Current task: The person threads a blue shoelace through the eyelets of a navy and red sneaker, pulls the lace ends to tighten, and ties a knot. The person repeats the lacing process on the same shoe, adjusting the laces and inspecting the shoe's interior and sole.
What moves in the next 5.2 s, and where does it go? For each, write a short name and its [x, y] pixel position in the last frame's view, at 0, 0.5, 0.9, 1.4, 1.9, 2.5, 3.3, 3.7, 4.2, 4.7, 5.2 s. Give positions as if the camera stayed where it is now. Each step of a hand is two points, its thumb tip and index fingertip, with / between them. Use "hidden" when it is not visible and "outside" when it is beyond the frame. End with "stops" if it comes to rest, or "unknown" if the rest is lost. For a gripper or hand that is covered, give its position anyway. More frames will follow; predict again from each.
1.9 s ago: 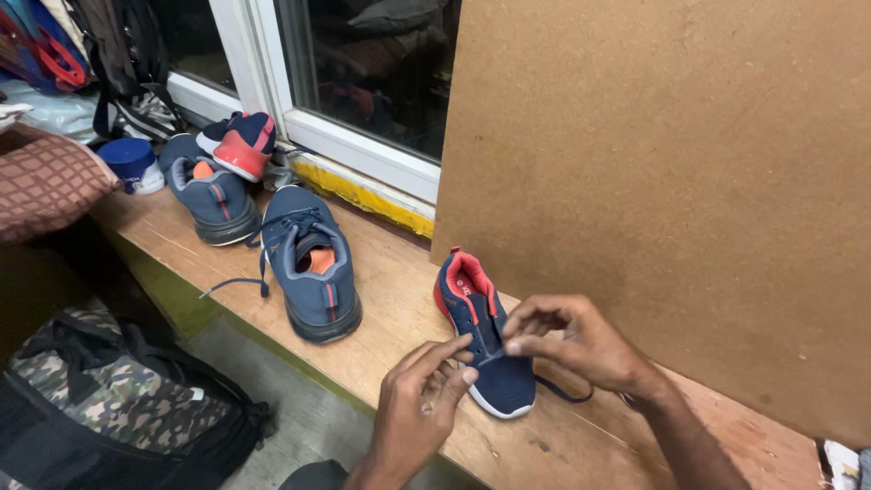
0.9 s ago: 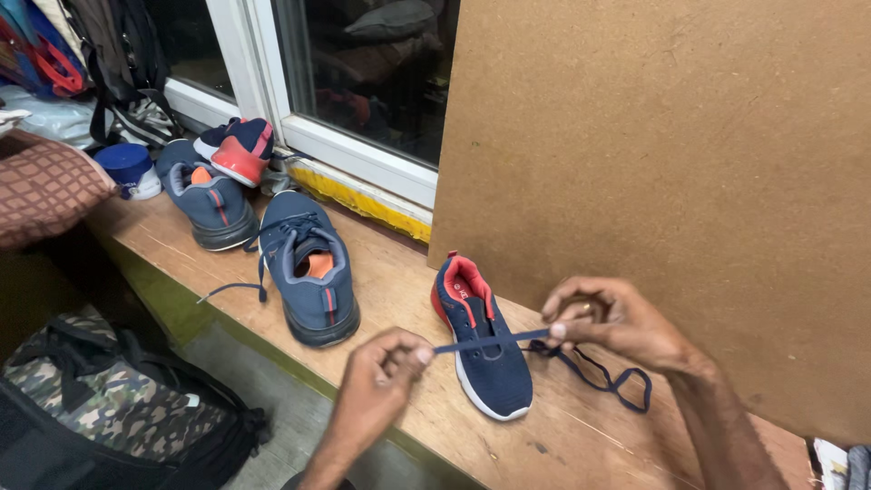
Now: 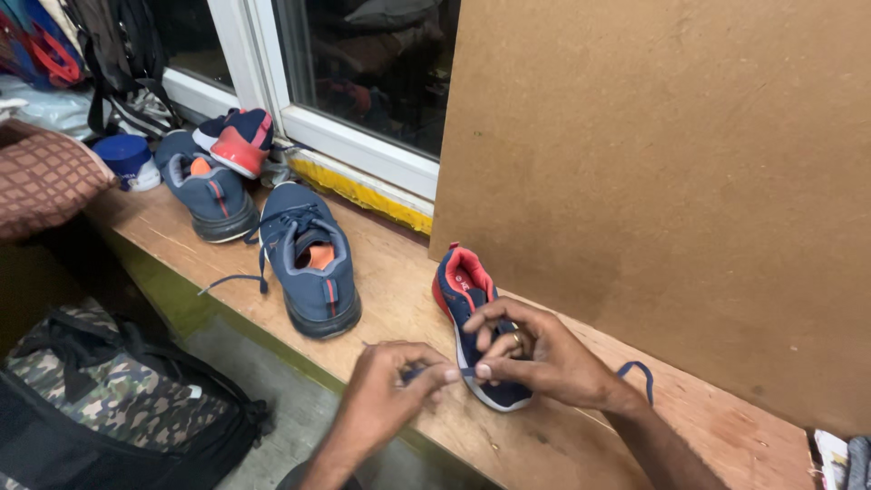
blue shoelace: [470, 372] [507, 331] [515, 419] [451, 334] [444, 322] [430, 312] [347, 350] [419, 354] [533, 304] [608, 293] [588, 360]
left hand: [450, 373]/[452, 374] [379, 326]/[377, 324] [466, 376]/[468, 371] [378, 327]/[383, 342] [367, 319]/[371, 333] [318, 303]/[326, 310] [262, 289]/[267, 291] [396, 359]/[406, 355] [424, 363]/[435, 379] [405, 342]/[417, 348] [451, 371]/[459, 384]
right hand: [480, 371]/[468, 331] [528, 328]/[529, 301] [478, 376]/[515, 361] [525, 336]/[552, 323] [527, 324]/[555, 302] [550, 325]/[573, 308] [696, 318]/[713, 303] [493, 353]/[477, 320] [645, 256]/[627, 283] [813, 222]/[835, 201] [461, 368]/[452, 359]

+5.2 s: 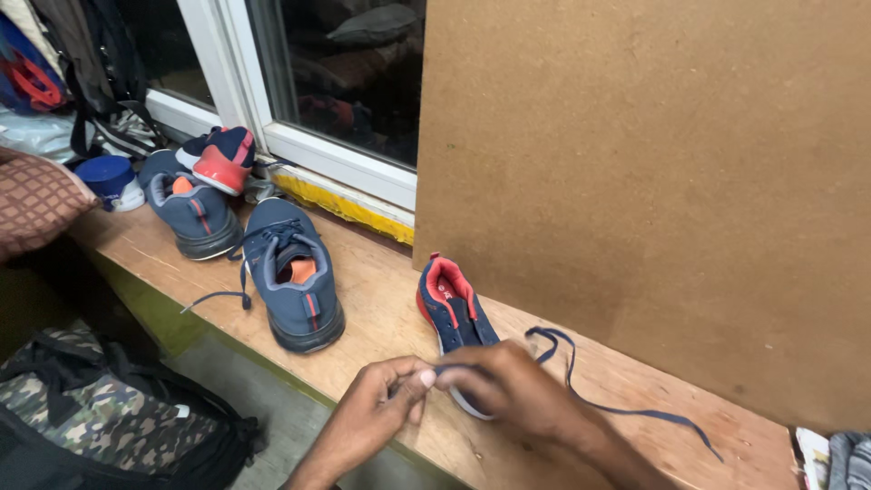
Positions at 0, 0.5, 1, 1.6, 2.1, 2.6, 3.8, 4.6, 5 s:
blue shoelace: [568, 365] [555, 405] [534, 430] [536, 419] [535, 421] [535, 424] [526, 423] stops
left hand: [434, 380]/[443, 393] [431, 371]/[445, 379] [456, 375]/[454, 388] [463, 378]/[444, 353] [466, 377]/[443, 354] [467, 380]/[442, 355] [462, 376]/[446, 363] [454, 359]/[445, 364] [433, 361]/[430, 368]
right hand: [441, 377]/[433, 368] [508, 362]/[506, 362] [469, 375]/[455, 374] [485, 352]/[482, 353] [480, 357]/[481, 349] [476, 356]/[477, 351] [467, 356]/[466, 354] [473, 355]/[468, 350] [481, 364]/[472, 353]

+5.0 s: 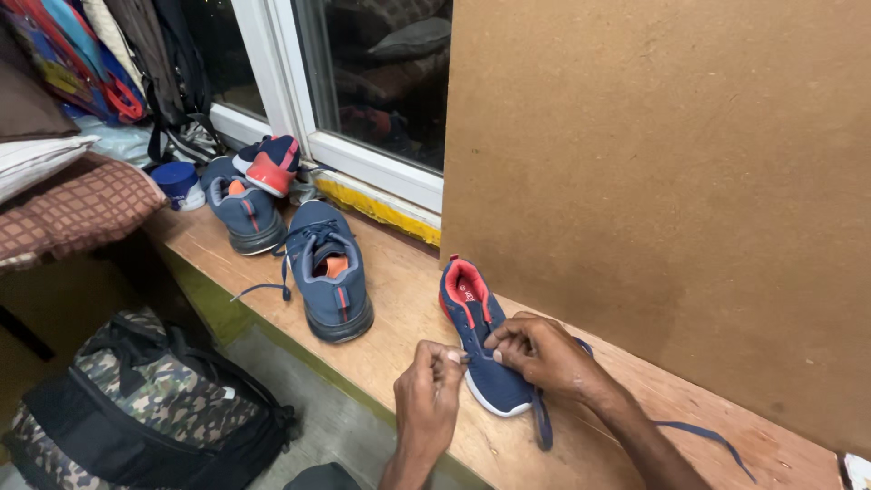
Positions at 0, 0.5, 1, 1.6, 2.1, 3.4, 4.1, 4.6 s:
blue shoelace: [542, 419] [529, 408] [441, 354] [584, 346] [547, 364] [571, 351] [474, 414] [476, 414]
left hand: [453, 353]/[450, 360] [425, 352]/[431, 356] [389, 351]/[398, 351] [505, 385]/[471, 319] [499, 374]/[486, 343] [463, 361]/[468, 381] [447, 367]/[444, 390] [457, 355]/[462, 356]
right hand: [500, 359]/[491, 348] [500, 345]/[492, 348] [503, 346]/[491, 346] [495, 356]/[505, 351] [535, 312]/[533, 322] [475, 428]/[466, 413] [495, 352]/[490, 348] [477, 358]/[489, 350]

